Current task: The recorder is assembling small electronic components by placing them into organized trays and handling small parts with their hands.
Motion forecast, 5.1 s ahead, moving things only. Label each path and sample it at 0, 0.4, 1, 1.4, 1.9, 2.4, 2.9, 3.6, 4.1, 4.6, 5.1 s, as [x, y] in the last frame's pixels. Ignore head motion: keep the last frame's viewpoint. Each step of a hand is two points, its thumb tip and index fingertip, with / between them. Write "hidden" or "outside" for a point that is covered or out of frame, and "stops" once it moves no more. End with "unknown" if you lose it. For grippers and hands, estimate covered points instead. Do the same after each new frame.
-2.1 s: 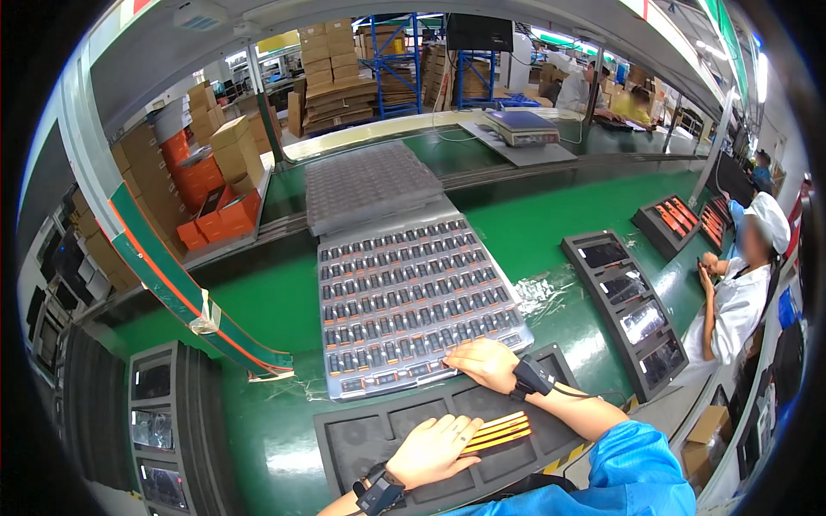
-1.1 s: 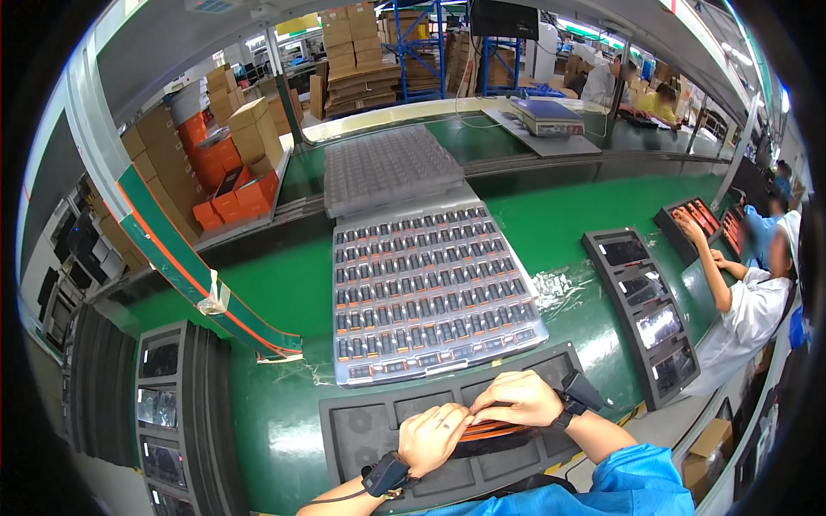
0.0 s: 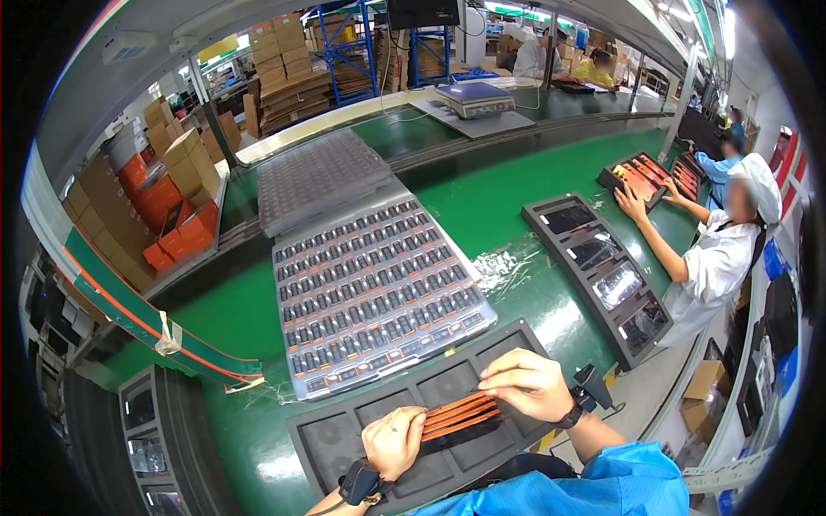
left hand: [421, 415]/[421, 415] [425, 420]/[425, 420] [434, 423]/[428, 420] [436, 421]/[430, 420] [435, 425]/[434, 420] [437, 429]/[435, 422] stops
right hand: [490, 394]/[483, 387] [492, 408]/[486, 402] [488, 417]/[481, 405] [493, 423]/[486, 405] [470, 405]/[465, 391] [455, 431]/[444, 416] [455, 435]/[441, 414] [500, 393]/[499, 389] [515, 396]/[523, 394] [488, 414]/[492, 406] [489, 417]/[492, 415]

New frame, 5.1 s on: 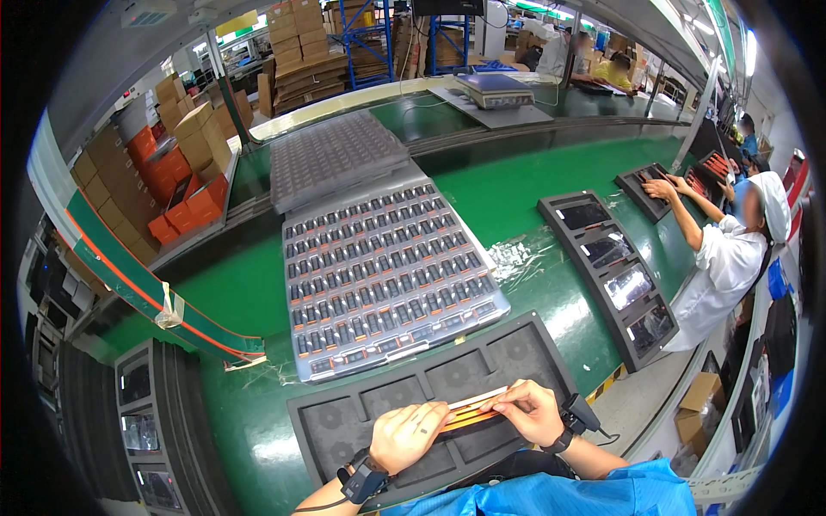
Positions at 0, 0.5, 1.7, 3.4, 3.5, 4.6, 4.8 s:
orange-edged phone: [471, 399] [469, 400] [471, 431] [411, 429] [412, 432] [334, 445] [325, 456]
orange-edged phone: [471, 406] [471, 407] [473, 437] [425, 428] [424, 430] [426, 444] [426, 444]
orange-edged phone: [472, 414] [472, 415] [472, 432] [434, 417] [434, 419] [478, 417] [478, 417]
orange-edged phone: [475, 422] [474, 423] [472, 439] [456, 405] [456, 407] [532, 366] [542, 368]
left hand: [449, 417]/[444, 409] [448, 418]/[445, 410] [446, 417]/[446, 416] [413, 420]/[424, 414] [415, 424]/[423, 416] [334, 456]/[328, 445] [321, 460]/[311, 443]
right hand: [496, 408]/[499, 407] [494, 416]/[499, 408] [468, 428]/[472, 422] [455, 410]/[446, 392] [457, 411]/[447, 392] [529, 376]/[541, 333] [542, 371]/[550, 328]

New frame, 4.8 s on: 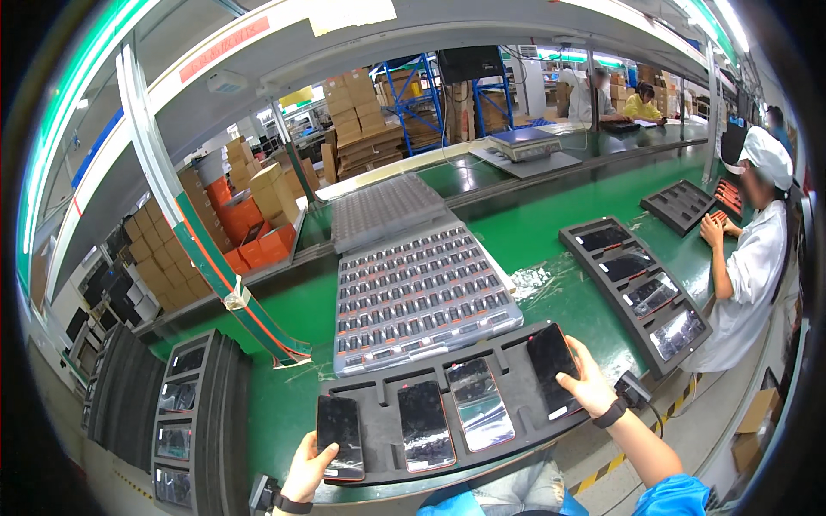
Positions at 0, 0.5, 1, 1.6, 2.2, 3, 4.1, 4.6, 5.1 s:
black foam tray: [449, 412] [450, 408] [455, 407] [549, 407] [646, 269] [641, 279] stops
black foam tray: [177, 418] [177, 418] [177, 418] [177, 418] [177, 418] [177, 414] [446, 415] [499, 352] [488, 416]
orange-edged phone: [341, 437] [360, 414] [360, 414] [460, 372] [613, 212] [603, 229] stops
orange-edged phone: [425, 424] [425, 424] [425, 424] [541, 395] [643, 237] [629, 257] stops
orange-edged phone: [479, 404] [479, 404] [479, 404] [604, 415] [670, 267] [652, 286] stops
orange-edged phone: [554, 370] [540, 385] [540, 385] [664, 422] [698, 303] [678, 323] stops
orange-edged phone: [187, 361] [187, 361] [187, 361] [187, 361] [187, 361] [187, 361] [587, 469] [476, 487] [369, 486]
orange-edged phone: [177, 397] [177, 397] [177, 397] [177, 397] [177, 397] [177, 397] [492, 443] [491, 403] [454, 452]
orange-edged phone: [172, 440] [172, 440] [172, 440] [172, 440] [172, 440] [172, 440] [395, 389] [504, 296] [529, 391]
orange-edged phone: [172, 485] [172, 485] [172, 485] [172, 485] [172, 485] [172, 485] [329, 347] [506, 219] [576, 339]
left hand: [337, 445]/[333, 432] [431, 464]/[426, 424] [419, 460]/[423, 431] [399, 484]/[407, 486] [407, 478]/[417, 462] [227, 428]/[192, 415] [389, 470]/[392, 476] [387, 463]/[389, 432] [338, 453]/[321, 408]
right hand: [558, 378]/[565, 336] [565, 381]/[573, 343] [568, 388]/[575, 361] [678, 446]/[668, 418] [703, 331]/[703, 323] [674, 373]/[673, 369] [610, 344]/[561, 376] [568, 375]/[556, 342] [627, 385]/[611, 363]

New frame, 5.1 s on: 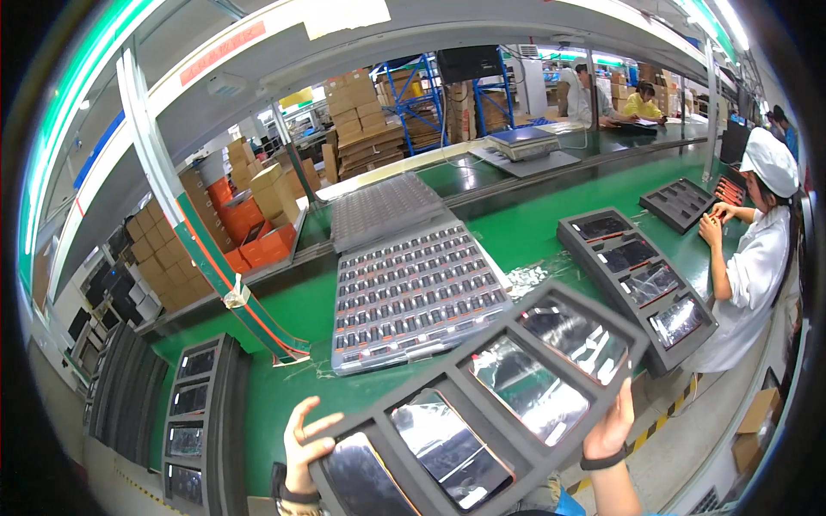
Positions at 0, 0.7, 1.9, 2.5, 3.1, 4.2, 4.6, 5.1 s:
black foam tray: [484, 413] [456, 417] stops
orange-edged phone: [364, 480] [351, 438] [359, 432] [365, 420] [427, 431] [411, 403] [416, 426] [474, 419]
orange-edged phone: [449, 448] [413, 429] [413, 429] [413, 429] [437, 440] [419, 409] [424, 432] [484, 417]
orange-edged phone: [527, 388] [483, 418] [483, 418] [485, 423] [484, 422] [476, 409] [486, 416] [499, 412]
orange-edged phone: [574, 337] [546, 390] [481, 403] [481, 410] [480, 411] [467, 411] [475, 417] [491, 414]
left hand: [335, 447]/[319, 402] [323, 434]/[319, 411] [343, 428]/[336, 415] [369, 432]/[355, 409] [424, 442]/[395, 408] [448, 442]/[446, 436] [446, 433]/[431, 430] [504, 417]/[510, 406]
right hand: [625, 385]/[610, 362] [595, 415]/[590, 400] [489, 423]/[492, 390] [488, 411]/[490, 381] [496, 412]/[500, 380] [480, 427]/[484, 402] [485, 425]/[487, 398] [520, 396]/[489, 396]

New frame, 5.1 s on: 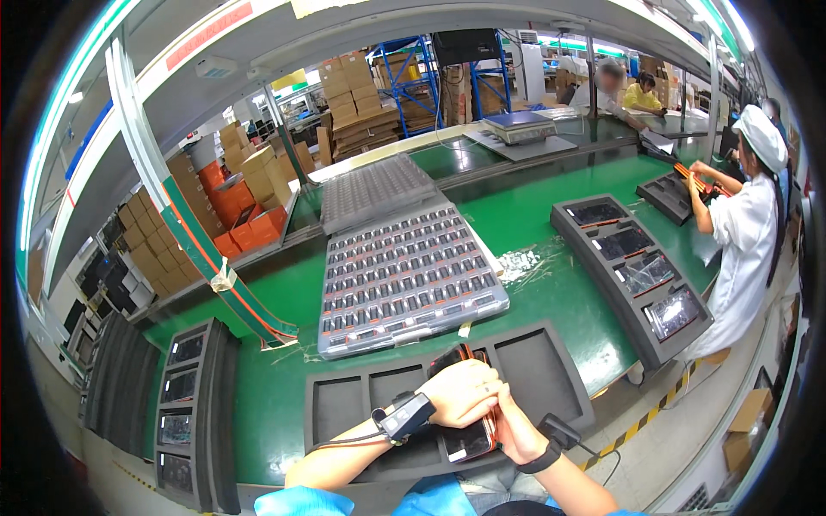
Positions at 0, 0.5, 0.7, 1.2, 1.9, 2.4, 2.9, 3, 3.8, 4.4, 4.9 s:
orange-edged phone: [460, 406] [463, 412] [447, 395] [447, 432] [437, 399] [465, 403] [468, 412] [467, 411] [481, 416] stops
orange-edged phone: [470, 404] [473, 401] [459, 387] [445, 422] [433, 384] [462, 391] [467, 402] [466, 402] [478, 408] stops
orange-edged phone: [485, 399] [489, 389] [482, 378] [443, 403] [426, 359] [456, 371] [465, 384] [464, 383] [476, 392] stops
orange-edged phone: [478, 401] [481, 395] [471, 382] [444, 411] [430, 371] [458, 381] [466, 393] [465, 393] [476, 400] stops
left hand: [491, 405]/[496, 393] [456, 357]/[435, 327] [450, 409]/[442, 338] [442, 436]/[424, 385] [450, 417]/[414, 349] [446, 424]/[431, 391] [451, 427]/[442, 379] [453, 425]/[444, 376] [457, 433]/[462, 395] stops
right hand: [507, 383]/[475, 382] [467, 426]/[474, 380] [473, 431]/[477, 365] [476, 435]/[446, 384] [453, 424]/[461, 373] [512, 397]/[545, 331] [527, 371]/[510, 351] [525, 372]/[509, 352] [407, 330]/[403, 316] [378, 331]/[376, 322] [378, 333]/[375, 321]

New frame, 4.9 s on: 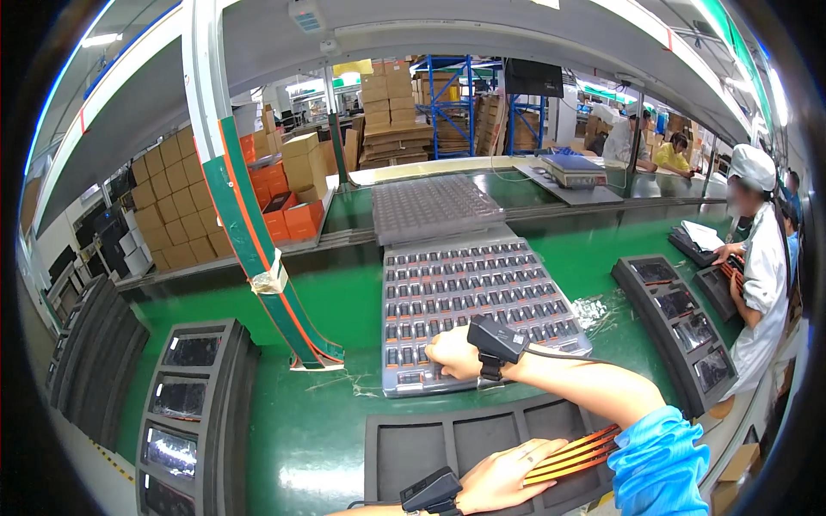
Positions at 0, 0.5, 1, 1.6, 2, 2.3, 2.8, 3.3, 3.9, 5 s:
left hand: [549, 485]/[563, 441] [550, 484]/[564, 441] [553, 482]/[562, 437] [545, 484]/[555, 441] [542, 484]/[552, 441] [543, 485]/[556, 441] [535, 485]/[541, 444] [530, 487]/[540, 446] [532, 491]/[547, 446] [536, 489]/[548, 446]
right hand: [446, 372]/[445, 358] [408, 381]/[403, 365] [415, 367]/[416, 356] [566, 326]/[572, 318] [569, 321]/[575, 315] [578, 322]/[579, 319] [613, 428]/[615, 422] [632, 428]/[623, 421] [632, 436]/[628, 428] [620, 420]/[622, 418]

